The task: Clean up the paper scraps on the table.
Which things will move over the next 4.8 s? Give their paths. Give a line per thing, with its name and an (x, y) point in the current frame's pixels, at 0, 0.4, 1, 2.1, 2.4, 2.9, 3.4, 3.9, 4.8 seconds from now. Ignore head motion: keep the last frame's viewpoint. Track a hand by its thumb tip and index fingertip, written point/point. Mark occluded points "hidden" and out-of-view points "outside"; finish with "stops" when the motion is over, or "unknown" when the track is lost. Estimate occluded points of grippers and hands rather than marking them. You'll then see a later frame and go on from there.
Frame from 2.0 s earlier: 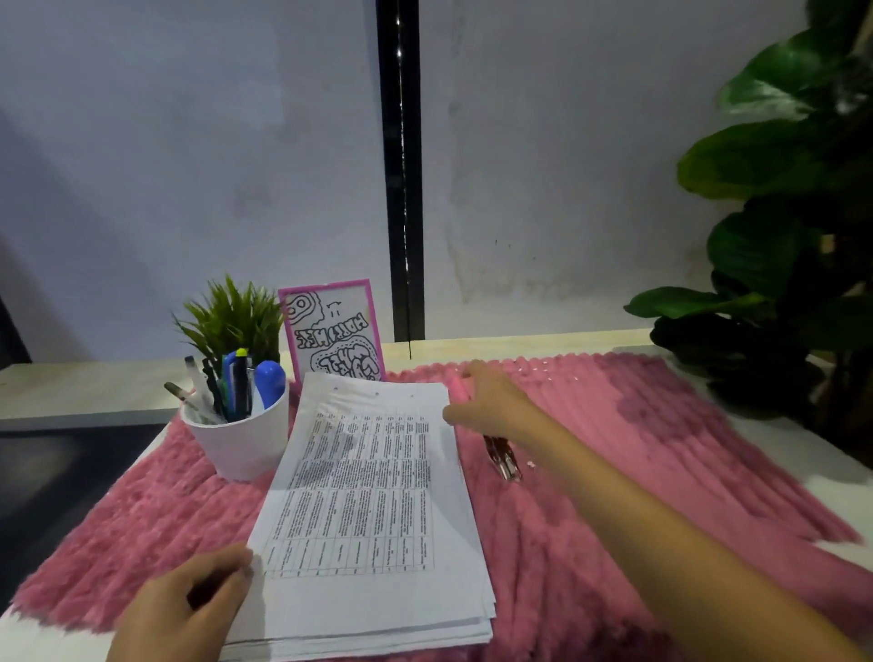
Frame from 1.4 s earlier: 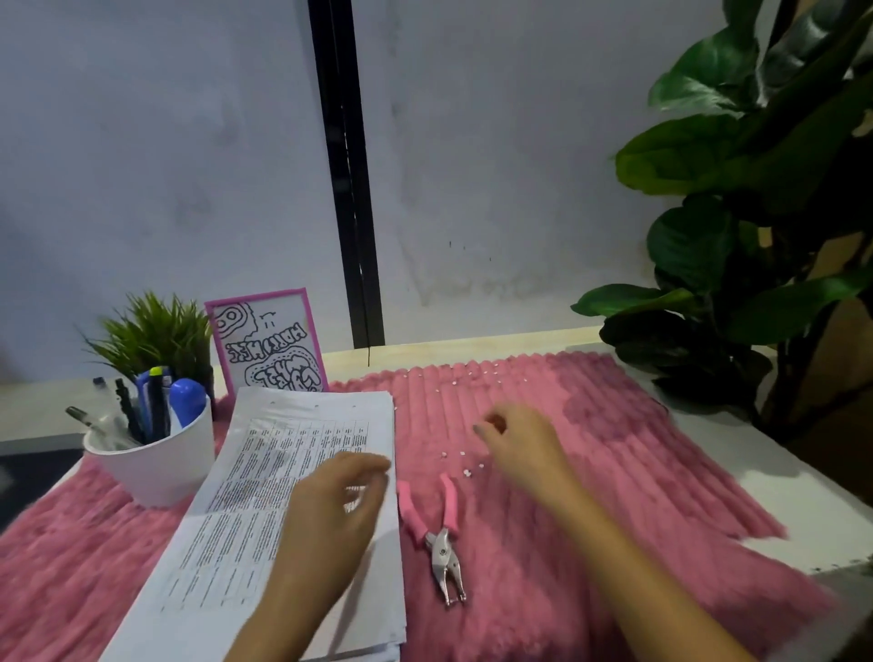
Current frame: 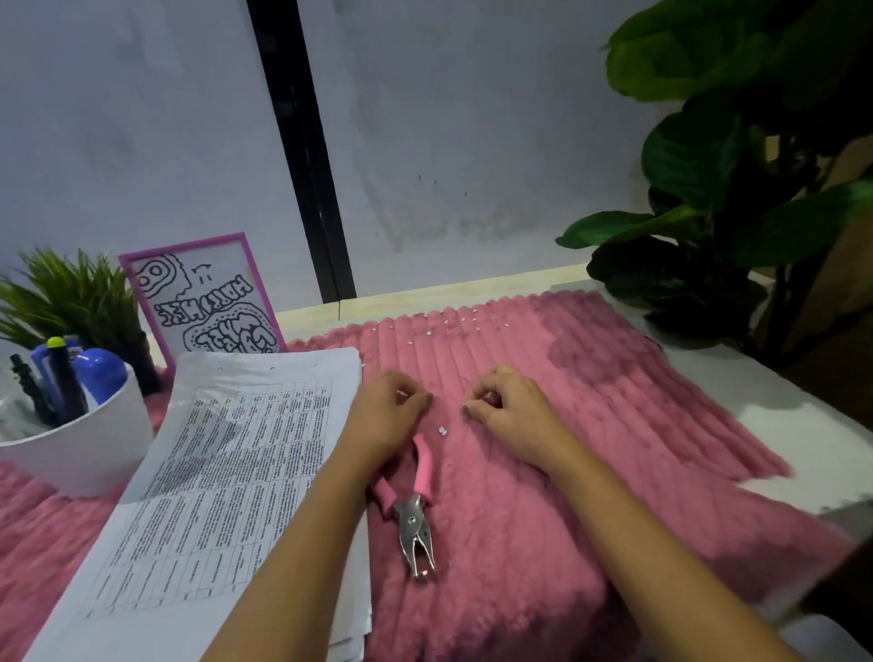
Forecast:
small white paper scrap: (442, 431) (442, 431) (442, 431) (442, 431) (443, 431) (444, 425) (455, 403) (680, 358) hidden
small white paper scrap: (465, 410) (667, 399) hidden hidden hidden hidden hidden hidden hidden
small white paper scrap: (430, 397) (648, 403) hidden hidden hidden hidden hidden hidden hidden
left hand: (426, 394)/(425, 401) (644, 400)/(656, 411) outside (680, 445)/(674, 444) (419, 419)/(429, 410) (410, 410)/(420, 407) (368, 361)/(366, 361) (437, 301)/(440, 307) (842, 661)/(840, 654)
right hand: (467, 405)/(467, 409) (656, 392)/(647, 397) outside (680, 398)/(695, 373) (455, 426)/(451, 426) (443, 427)/(439, 436) (456, 404)/(456, 414) (683, 360)/(671, 357) unknown

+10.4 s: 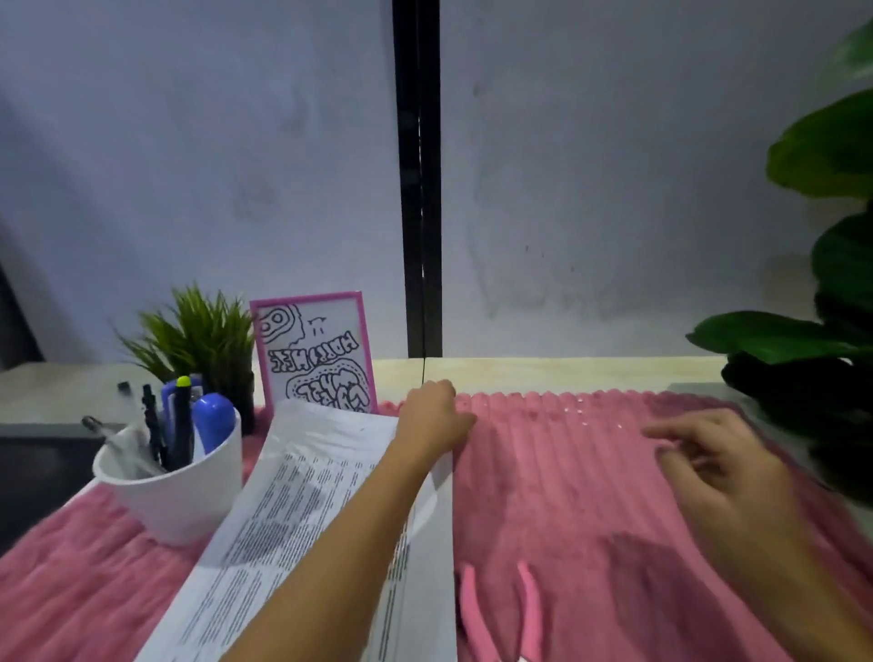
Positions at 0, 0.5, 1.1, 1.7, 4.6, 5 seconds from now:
left hand: (468, 412)/(457, 409) (451, 409)/(450, 406) (431, 390)/(436, 397) (452, 403)/(445, 410) unknown
right hand: (667, 444)/(645, 432) (480, 404)/(476, 409) (467, 388)/(465, 394) (491, 377)/(488, 391) unknown

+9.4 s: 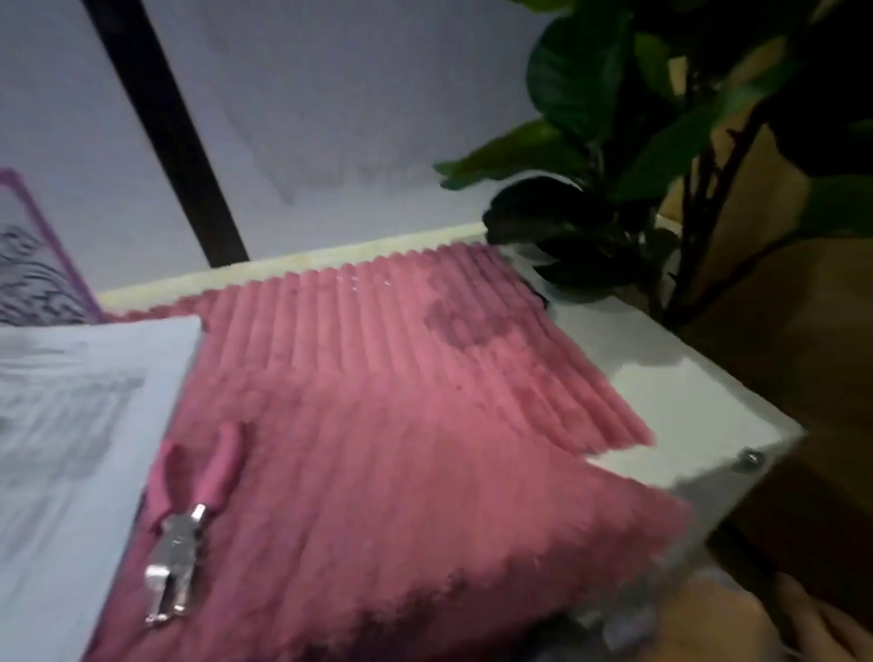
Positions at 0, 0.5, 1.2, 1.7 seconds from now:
small white paper scrap: (350, 266) (350, 266) (350, 266) (330, 256)

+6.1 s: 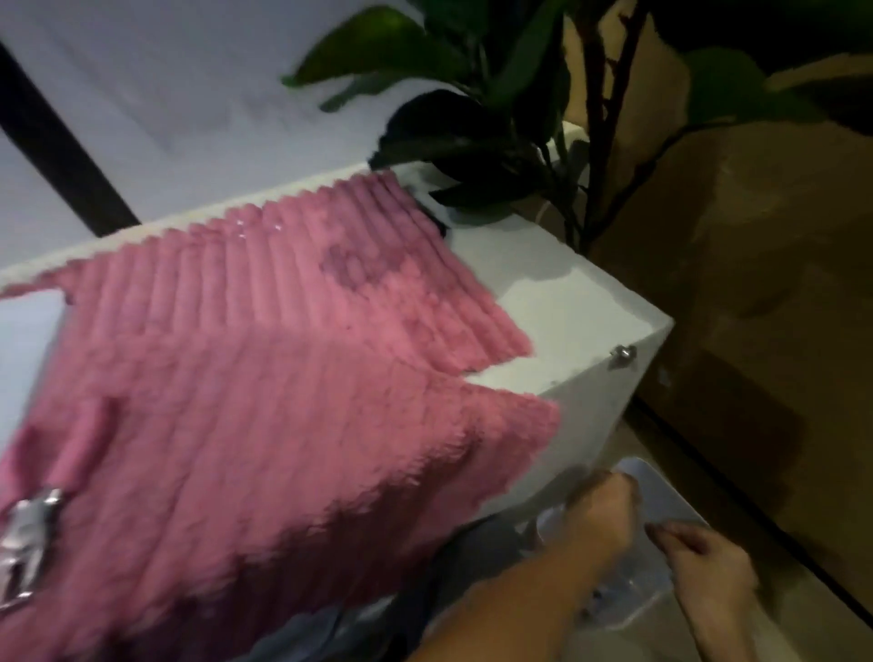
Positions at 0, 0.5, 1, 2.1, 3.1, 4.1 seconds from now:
small white paper scrap: (241, 233) (241, 233) (241, 233) hidden (217, 221) hidden
small white paper scrap: (276, 228) (276, 228) (276, 228) (293, 222) (270, 177) (710, 492)

